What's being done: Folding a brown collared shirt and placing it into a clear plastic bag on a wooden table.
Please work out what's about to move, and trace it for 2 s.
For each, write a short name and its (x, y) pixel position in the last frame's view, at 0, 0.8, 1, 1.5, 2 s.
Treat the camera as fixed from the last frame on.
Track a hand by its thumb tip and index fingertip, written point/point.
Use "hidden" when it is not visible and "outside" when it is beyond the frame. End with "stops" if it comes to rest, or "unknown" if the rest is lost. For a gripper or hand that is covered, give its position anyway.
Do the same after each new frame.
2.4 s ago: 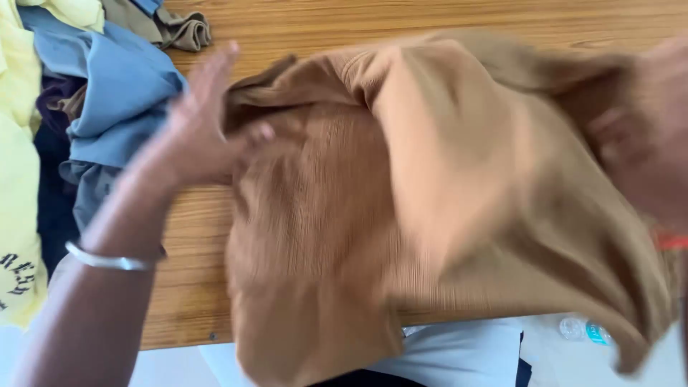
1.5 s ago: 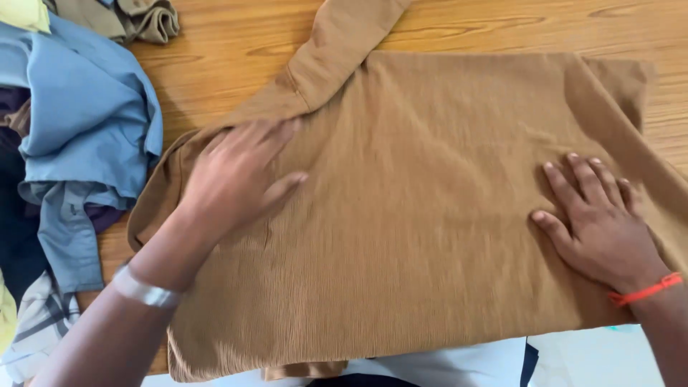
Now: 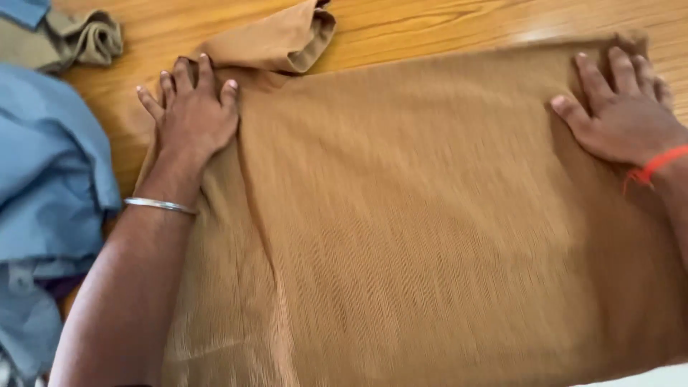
brown collared shirt: (409, 236) (393, 214) (389, 208) (382, 197) (395, 194)

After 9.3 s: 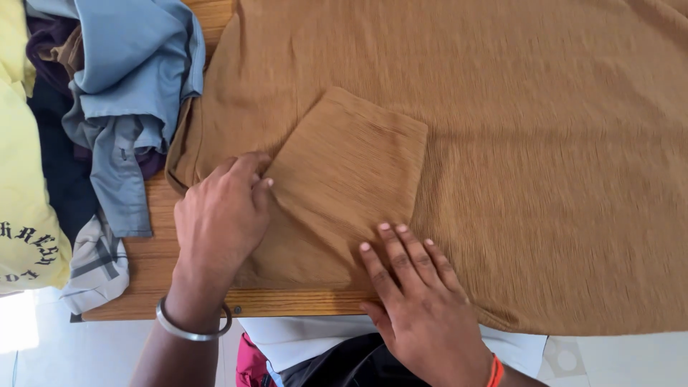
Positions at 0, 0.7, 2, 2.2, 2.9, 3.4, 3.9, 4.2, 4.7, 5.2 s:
brown collared shirt: (473, 134) (470, 130) (459, 123) (458, 114) (452, 133) (471, 123) (467, 121) (460, 123) (494, 120) (529, 126)
left hand: (266, 182)/(262, 157) (370, 202)/(360, 137) (342, 271)/(330, 238) (330, 278)/(302, 231) (309, 259)/(280, 212) (344, 281)/(310, 229) (342, 280)/(309, 230) (340, 272)/(307, 223) (347, 276)/(307, 214) (354, 122)/(345, 78)
right hand: (361, 306)/(368, 244) (402, 313)/(391, 270) (333, 266)/(309, 220) (339, 232)/(300, 188) (352, 282)/(318, 227) (355, 148)/(354, 135) (330, 141)/(327, 83) (327, 215)/(298, 174) (355, 155)/(337, 107) (403, 112)/(402, 80)

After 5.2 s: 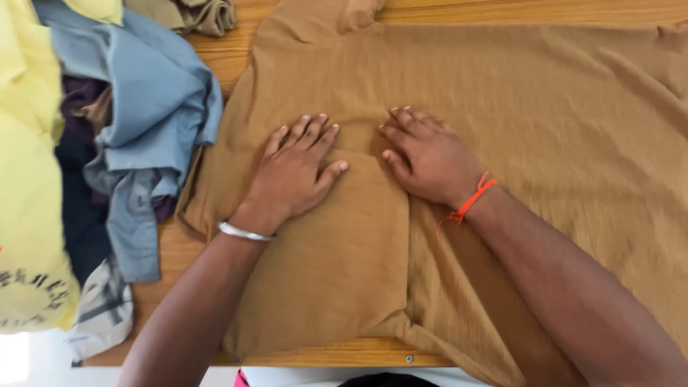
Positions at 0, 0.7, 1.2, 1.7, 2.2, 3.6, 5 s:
brown collared shirt: (505, 167) (430, 199) (436, 195) (409, 162) (412, 168) (423, 198) (436, 194)
left hand: (342, 165)/(332, 125) (313, 151)/(295, 103) (285, 140)/(272, 103) (257, 120)/(253, 99) (253, 121)/(247, 97) (274, 131)/(272, 93) (307, 176)/(313, 132)
right hand: (388, 155)/(385, 125) (394, 92)/(406, 61) (422, 44)/(439, 29) unknown

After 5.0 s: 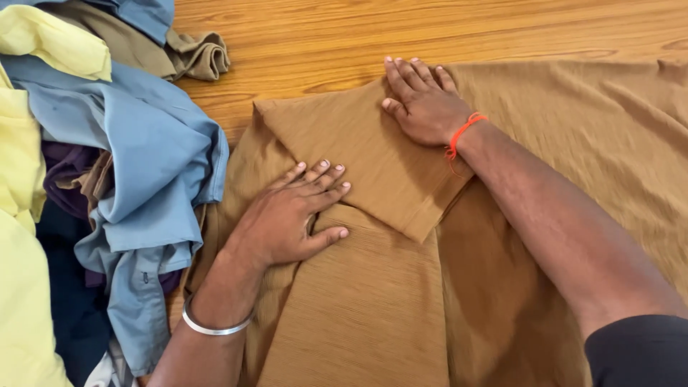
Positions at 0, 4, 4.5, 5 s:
brown collared shirt: (478, 247) (461, 222) (462, 217) (479, 220)
left hand: (344, 233)/(345, 183) (230, 271)/(233, 257) (257, 249)/(250, 242) (442, 327)/(450, 271)

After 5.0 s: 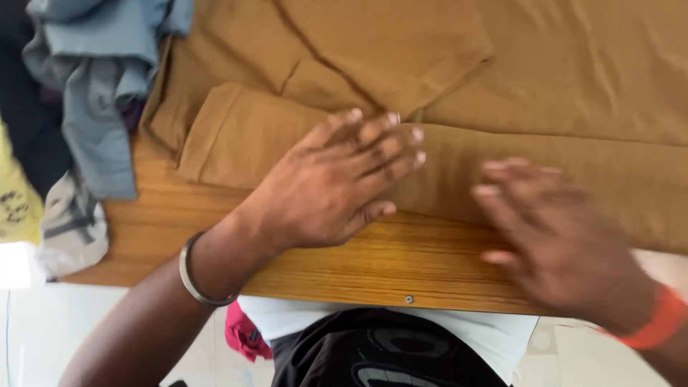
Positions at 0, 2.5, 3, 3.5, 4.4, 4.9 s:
brown collared shirt: (462, 97) (502, 108) (528, 122) (529, 116) (529, 118) (506, 127)
left hand: (392, 206)/(414, 149) (245, 175)/(239, 115) (343, 169)/(321, 101) (326, 66)/outside outside outside

